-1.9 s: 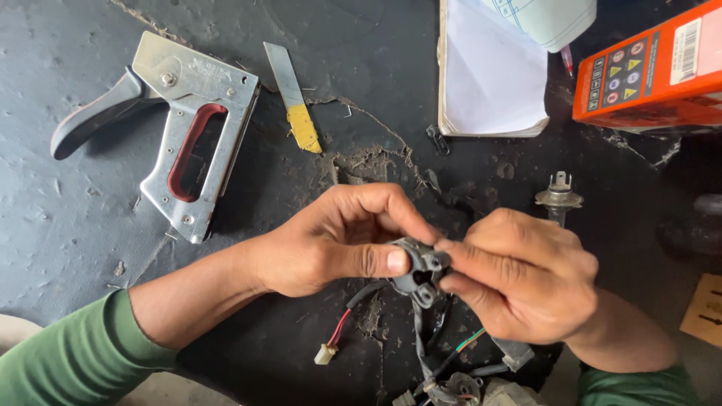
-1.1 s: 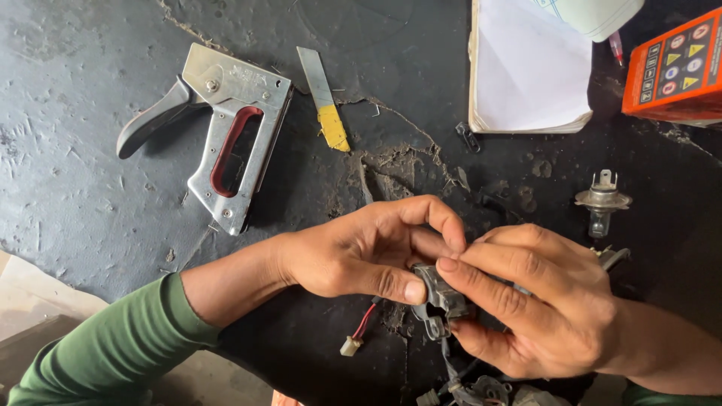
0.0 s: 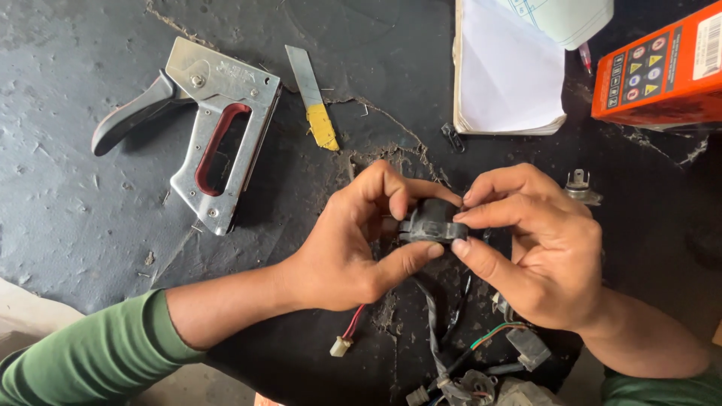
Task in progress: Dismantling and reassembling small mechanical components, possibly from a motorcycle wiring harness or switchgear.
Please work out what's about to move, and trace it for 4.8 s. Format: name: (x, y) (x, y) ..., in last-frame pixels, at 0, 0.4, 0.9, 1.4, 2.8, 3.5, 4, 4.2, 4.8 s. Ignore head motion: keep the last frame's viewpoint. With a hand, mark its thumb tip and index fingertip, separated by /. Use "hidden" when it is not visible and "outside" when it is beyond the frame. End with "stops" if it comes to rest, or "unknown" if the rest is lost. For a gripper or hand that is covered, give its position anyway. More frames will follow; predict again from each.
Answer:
black round switch housing: (432, 217) (429, 210) (395, 197) (378, 175) (385, 226) (387, 201) (389, 210) (395, 214) (387, 211)
gray plastic switch cover: (433, 233) (431, 222) (399, 195) (382, 174) (391, 229) (393, 204) (395, 212) (401, 216) (391, 214)
left hand: (433, 250)/(399, 211) (426, 236)/(380, 210) (387, 185)/(390, 179) (365, 162)/(329, 155) (386, 236)/(393, 188) (394, 226)/(381, 182) (390, 234)/(374, 204) (392, 240)/(373, 204) (391, 235)/(379, 188)
right hand: (461, 243)/(467, 222) (456, 223)/(468, 210) (567, 301)/(569, 248) outside (391, 259)/(404, 223) (405, 220)/(418, 213) (428, 240)/(435, 222) (433, 248)/(441, 229) (408, 235)/(415, 225)

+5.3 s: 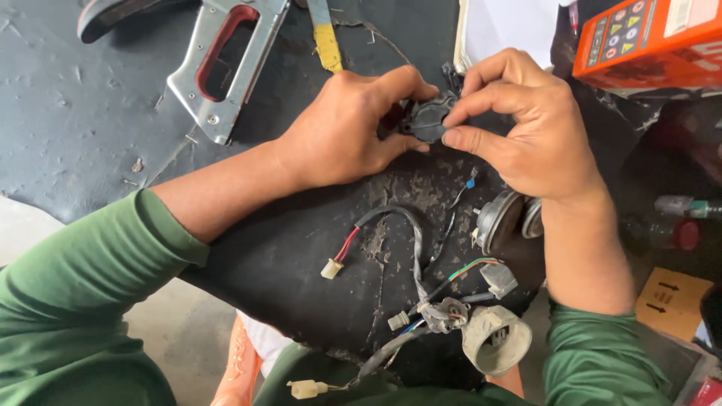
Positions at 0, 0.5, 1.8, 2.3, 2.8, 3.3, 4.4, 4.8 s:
black round switch housing: (423, 117) (421, 117) (409, 119) (410, 120) (425, 125) (423, 127) (409, 139) (407, 137)
gray plastic switch cover: (429, 121) (430, 118) (423, 120) (416, 127) (472, 99) (450, 107) stops
left hand: (416, 148)/(425, 93) (417, 150)/(420, 95) (417, 149)/(405, 98) (419, 147)/(406, 99) (422, 151)/(419, 97) (427, 156)/(416, 103) (416, 159)/(405, 120) (414, 162)/(404, 117)
right hand: (445, 143)/(456, 125) (442, 137)/(451, 121) (419, 133)/(435, 113) (422, 139)/(435, 133) (475, 106)/(478, 68) (446, 131)/(454, 117) (424, 157)/(441, 155) (421, 154)/(425, 145)

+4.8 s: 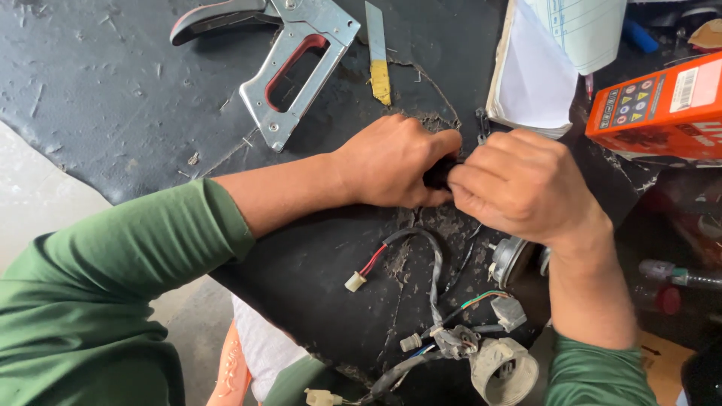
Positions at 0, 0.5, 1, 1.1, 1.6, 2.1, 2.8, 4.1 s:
black round switch housing: (440, 173) (444, 171) (438, 174) (439, 175) (461, 181) (459, 190) stops
left hand: (443, 195)/(440, 155) (447, 200)/(447, 156) (437, 195)/(443, 156) (436, 194)/(444, 156) (448, 206)/(454, 160) (444, 208)/(468, 175) (440, 211)/(459, 183) (447, 207)/(471, 187)
right hand: (455, 189)/(460, 181) (464, 181)/(465, 175) (459, 192)/(471, 197) (462, 190)/(471, 196) (485, 173)/(501, 179) (483, 179)/(484, 175) (467, 185)/(464, 180) (487, 182)/(474, 178)

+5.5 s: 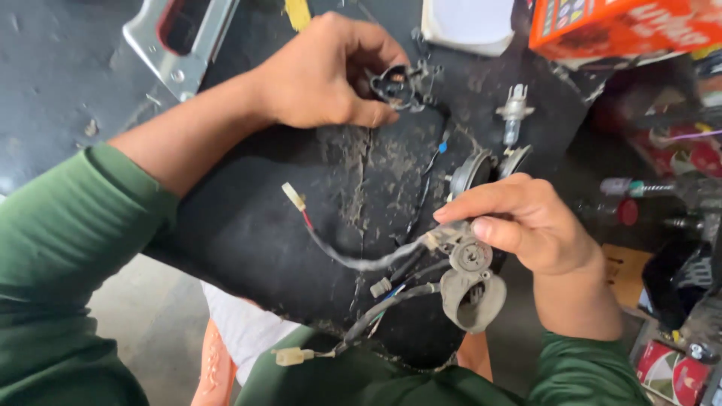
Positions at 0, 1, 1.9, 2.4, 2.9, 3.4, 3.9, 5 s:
switch contact plate with gray cable and white plug: (384, 262) (562, 171) (471, 200) (463, 202) (456, 199) (445, 199) (443, 198) (453, 166)
left hand: (390, 117)/(403, 80) (400, 118)/(401, 64) (406, 120)/(411, 66) (406, 127)/(412, 70) (404, 127)/(415, 69) (389, 104)/(403, 74) (384, 106)/(399, 81) (400, 97)/(411, 64)
right hand: (479, 233)/(451, 220) (617, 101)/(578, 31) (466, 114)/(472, 69) (451, 118)/(456, 81) (440, 120)/(446, 79) (432, 121)/(439, 80) (424, 125)/(426, 85) (442, 128)/(432, 67)

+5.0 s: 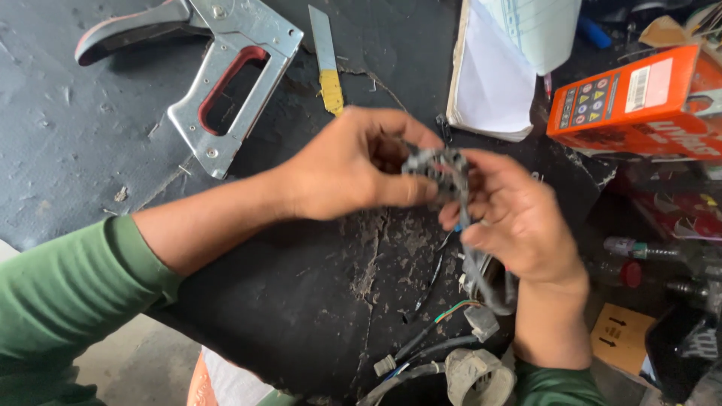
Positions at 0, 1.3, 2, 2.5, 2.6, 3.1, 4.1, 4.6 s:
black round switch housing: (426, 171) (413, 92) (417, 138) (420, 149) (423, 149) (424, 137) (429, 135) (423, 141)
gray plastic switch cover: hidden (437, 213) (435, 143) (437, 153) (440, 155) (433, 138) (433, 158) (425, 160)
switch contact plate with gray cable and white plug: (472, 254) (505, 143) (498, 216) (495, 223) (496, 225) (491, 231) (414, 229) (426, 246)
left hand: (427, 197)/(439, 161) (413, 130)/(411, 64) (421, 176)/(429, 119) (426, 194)/(429, 123) (426, 200)/(433, 123) (421, 142)/(426, 136) (425, 176)/(436, 119) (424, 180)/(435, 130)
right hand: (466, 227)/(458, 159) (451, 218)/(446, 186) (437, 165)/(453, 118) (438, 177)/(455, 133) (439, 181)/(459, 136) (437, 151)/(442, 112) (441, 169)/(446, 106) (434, 171)/(446, 124)

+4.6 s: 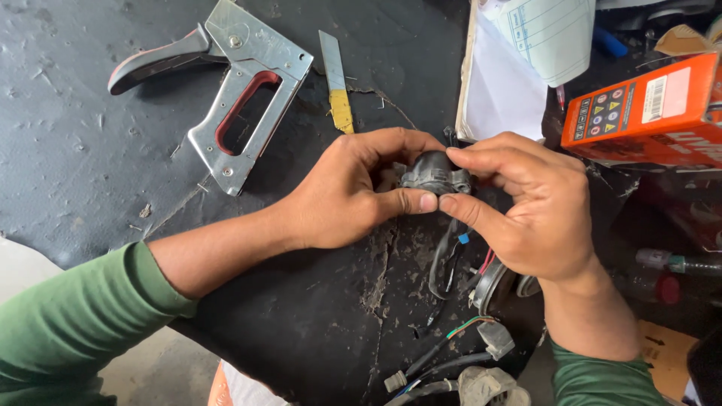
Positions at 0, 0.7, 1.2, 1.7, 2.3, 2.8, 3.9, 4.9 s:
black round switch housing: (432, 169) (438, 178) (448, 150) (432, 170) (417, 168) (426, 172) (411, 152) (431, 187)
gray plastic switch cover: (434, 187) (440, 199) (473, 147) (445, 161) hidden hidden hidden hidden
switch contact plate with gray cable and white plug: (438, 271) (433, 265) (534, 256) (569, 144) (526, 101) (527, 62) (466, 175) (408, 23)
left hand: (433, 207)/(443, 158) (438, 217)/(449, 155) (429, 187)/(445, 115) (430, 209)/(435, 162) (404, 208)/(391, 147) (424, 226)/(392, 149) (366, 96)/(422, 143) (419, 239)/(421, 186)
right hand: (444, 198)/(453, 153) (466, 202)/(467, 158) (493, 145)/(462, 128) (475, 152)/(450, 144) (479, 123)/(487, 88) (579, 83)/(587, 78) (466, 149)/(446, 130) (566, 139)/(574, 136)

